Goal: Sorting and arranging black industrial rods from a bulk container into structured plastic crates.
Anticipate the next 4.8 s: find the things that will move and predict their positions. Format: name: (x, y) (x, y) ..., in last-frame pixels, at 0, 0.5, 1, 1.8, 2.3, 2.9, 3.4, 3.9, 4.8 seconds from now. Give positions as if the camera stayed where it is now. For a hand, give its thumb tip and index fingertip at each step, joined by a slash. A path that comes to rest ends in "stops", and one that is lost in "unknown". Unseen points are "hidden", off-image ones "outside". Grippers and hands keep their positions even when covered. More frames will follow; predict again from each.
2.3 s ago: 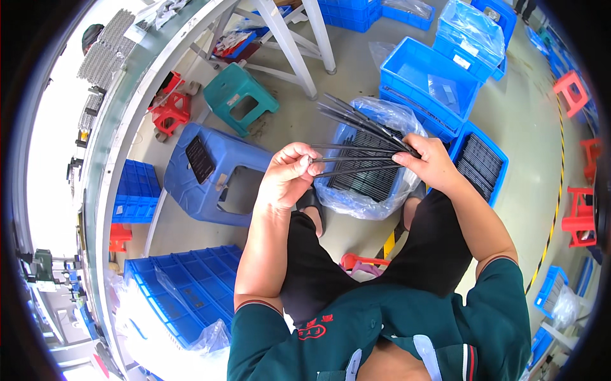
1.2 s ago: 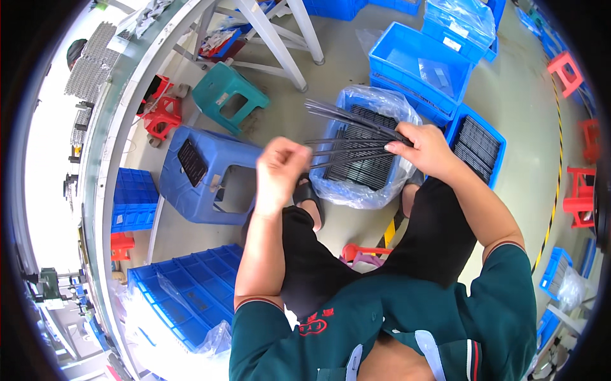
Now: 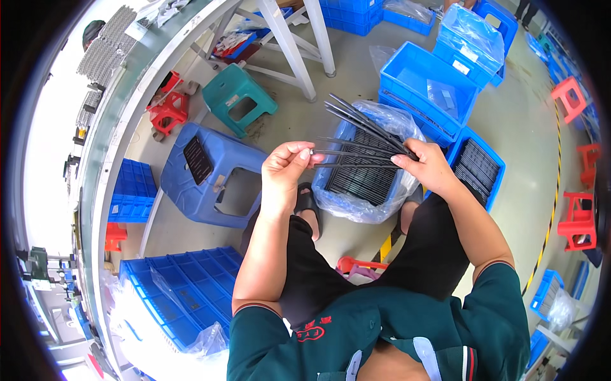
bundle of black rods: (374, 141) (373, 146) (373, 149) (368, 157) (404, 160) (370, 161) (387, 132) (384, 128) (379, 136)
single black rod: hidden hidden hidden hidden hidden hidden (308, 138) (173, 29) (180, 1)
left hand: (307, 151)/(311, 146) (309, 158)/(312, 152) (310, 160)/(315, 157) (324, 165)/(325, 170) (279, 173)/(273, 189) (331, 177)/(331, 184) (216, 143)/(221, 162) (146, 97)/(160, 98) (194, 17)/(208, 20)
right hand: (394, 160)/(405, 159) (396, 160)/(409, 155) (394, 164)/(406, 160) (396, 172)/(411, 167) (422, 172)/(434, 167) (400, 178)/(412, 174) (406, 157)/(412, 163) (401, 156)/(410, 164) (398, 158)/(408, 167)

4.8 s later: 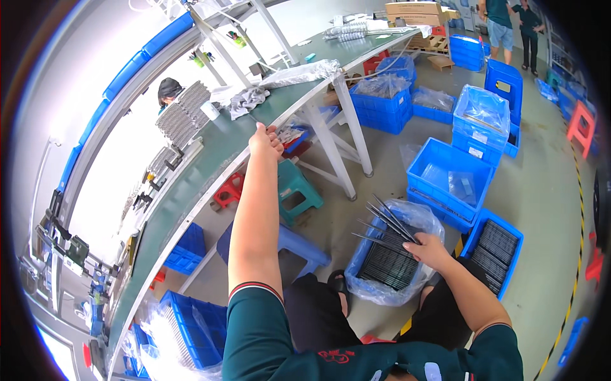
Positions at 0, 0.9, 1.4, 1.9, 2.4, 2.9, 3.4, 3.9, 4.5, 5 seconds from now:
bundle of black rods: (392, 229) (383, 229) (382, 229) (373, 230) (373, 231) (373, 231) (375, 235) (372, 245) (369, 247) (370, 250)
single black rod: (256, 120) (222, 161) stops
small metal ring: hidden hidden hidden (323, 227) (329, 232) (343, 237) hidden hidden hidden hidden
left hand: (262, 124)/(272, 129) (317, 220)/(317, 214) (321, 222)/(320, 218) (317, 225)/(317, 220) (324, 230)/(323, 225) (340, 236)/(341, 231) (326, 229)/(326, 225) (338, 239)/(336, 236) (336, 241)/(334, 239) (333, 238)/(332, 233)
right hand: (406, 245)/(415, 252) (400, 245)/(408, 247) (398, 246)/(407, 250) (389, 243)/(398, 247) (389, 245)/(399, 249) (390, 243)/(401, 244) (393, 247)/(401, 254) (392, 256)/(402, 261) (389, 251)/(398, 262) (389, 255)/(396, 264)

